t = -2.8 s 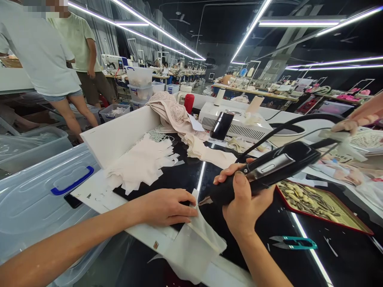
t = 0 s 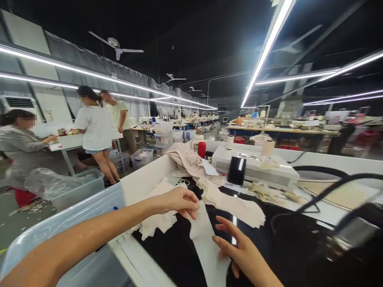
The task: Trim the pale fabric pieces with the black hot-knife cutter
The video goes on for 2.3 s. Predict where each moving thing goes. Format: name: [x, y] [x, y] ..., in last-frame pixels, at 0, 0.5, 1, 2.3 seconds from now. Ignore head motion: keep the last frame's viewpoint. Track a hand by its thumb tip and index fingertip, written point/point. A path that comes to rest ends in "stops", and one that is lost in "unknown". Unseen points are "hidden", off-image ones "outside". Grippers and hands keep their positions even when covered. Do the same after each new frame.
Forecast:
pale fabric piece: [206, 239] [206, 227] [223, 211] [235, 206]
left hand: [208, 213]/[200, 209] [208, 208]/[204, 207] [215, 184]/[208, 185] [174, 188]/[173, 184]

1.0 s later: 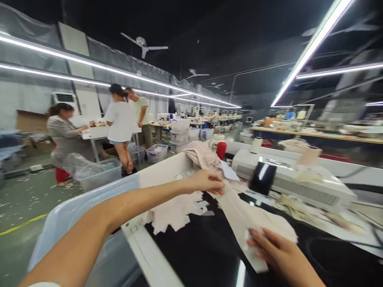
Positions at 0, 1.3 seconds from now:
pale fabric piece: [241, 219] [254, 215]
left hand: [234, 188]/[225, 188] [186, 186]/[184, 181]
right hand: [252, 226]/[251, 226] [248, 243]/[238, 232]

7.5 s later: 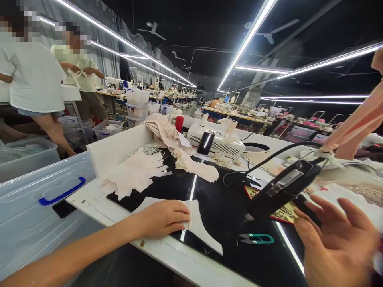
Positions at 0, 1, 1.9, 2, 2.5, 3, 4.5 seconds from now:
black hot-knife cutter: [284, 189] [256, 174] [250, 172] [249, 173] stops
pale fabric piece: [189, 219] [180, 225] [175, 224] [176, 224] [172, 221] stops
left hand: [187, 226]/[194, 222] [202, 224]/[202, 229] [199, 221]/[203, 231] [197, 221]/[203, 230] stops
right hand: [285, 214]/[332, 195] [242, 174]/[239, 170] [238, 173]/[234, 169] [238, 174]/[234, 170] [235, 176]/[233, 171] stops

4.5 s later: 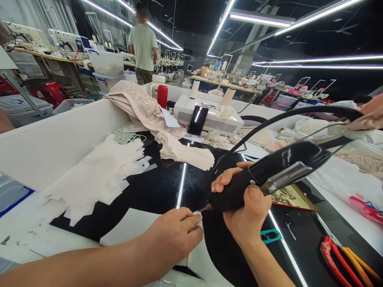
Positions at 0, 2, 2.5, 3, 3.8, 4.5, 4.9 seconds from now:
black hot-knife cutter: [271, 176] [305, 208] [340, 217] [330, 214] [316, 205] [332, 213] [333, 216]
pale fabric piece: [159, 235] [156, 214] [155, 219] [153, 216] stops
left hand: [190, 224]/[196, 233] [203, 228]/[201, 228] [211, 255]/[217, 247] [209, 247]/[216, 239] [205, 238]/[215, 238] [204, 234]/[217, 235] [203, 234]/[217, 234]
right hand: [248, 182]/[239, 168] [278, 207]/[289, 192] [287, 211]/[292, 193] [280, 211]/[285, 193] [288, 213]/[279, 189] [298, 219]/[287, 192] [298, 222]/[284, 194]

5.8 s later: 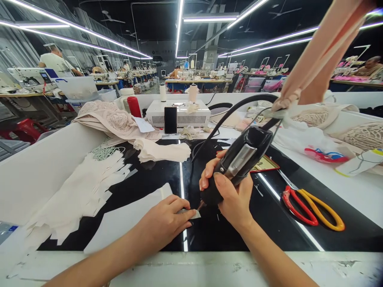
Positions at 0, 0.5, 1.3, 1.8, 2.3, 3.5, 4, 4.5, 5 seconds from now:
black hot-knife cutter: [239, 162] [244, 169] [245, 171] [245, 169] [227, 164] [227, 171] [238, 173] [235, 167] [231, 149]
pale fabric piece: [136, 215] [136, 215] [136, 218] [140, 218] [143, 217] [143, 217] [142, 217] [141, 219] [170, 215]
left hand: [188, 222]/[197, 213] [188, 222]/[197, 213] [179, 212]/[188, 216] [180, 218]/[189, 221] [183, 217]/[189, 222] [184, 216]/[188, 224] [182, 217]/[186, 225] [170, 204]/[182, 209] [169, 211]/[176, 219]
right hand: [212, 171]/[218, 159] [219, 178]/[223, 163] [221, 180]/[225, 165] [221, 181]/[225, 165] [206, 172]/[213, 157] [205, 180]/[212, 165] [215, 179]/[223, 164] [214, 172]/[222, 160] [209, 159]/[217, 149]

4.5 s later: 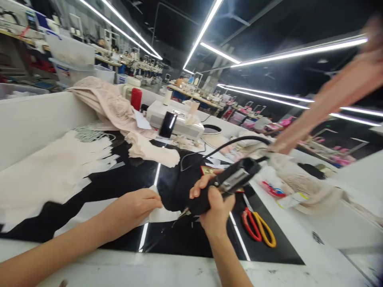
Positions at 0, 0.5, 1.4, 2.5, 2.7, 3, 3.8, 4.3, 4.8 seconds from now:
black hot-knife cutter: [226, 183] [224, 168] [216, 169] [199, 164] [204, 164] [203, 166] [206, 171] [206, 174] [208, 176]
pale fabric piece: [120, 214] [149, 215] [140, 226] [133, 227] [133, 226] [133, 227] [133, 228] [133, 229] [136, 226]
left hand: [153, 204]/[163, 211] [149, 211]/[153, 220] [159, 225]/[167, 201] [153, 223]/[155, 207] [152, 223]/[153, 208] [151, 223]/[151, 209] [152, 222]/[152, 209] [153, 223]/[152, 210] [153, 208]/[152, 204]
right hand: [209, 183]/[216, 175] [206, 171]/[212, 164] [199, 169]/[203, 165] [180, 167]/[186, 164] [187, 163]/[193, 161] [185, 164]/[192, 163] [184, 173]/[192, 165] [186, 176]/[191, 171] [189, 177]/[196, 168]

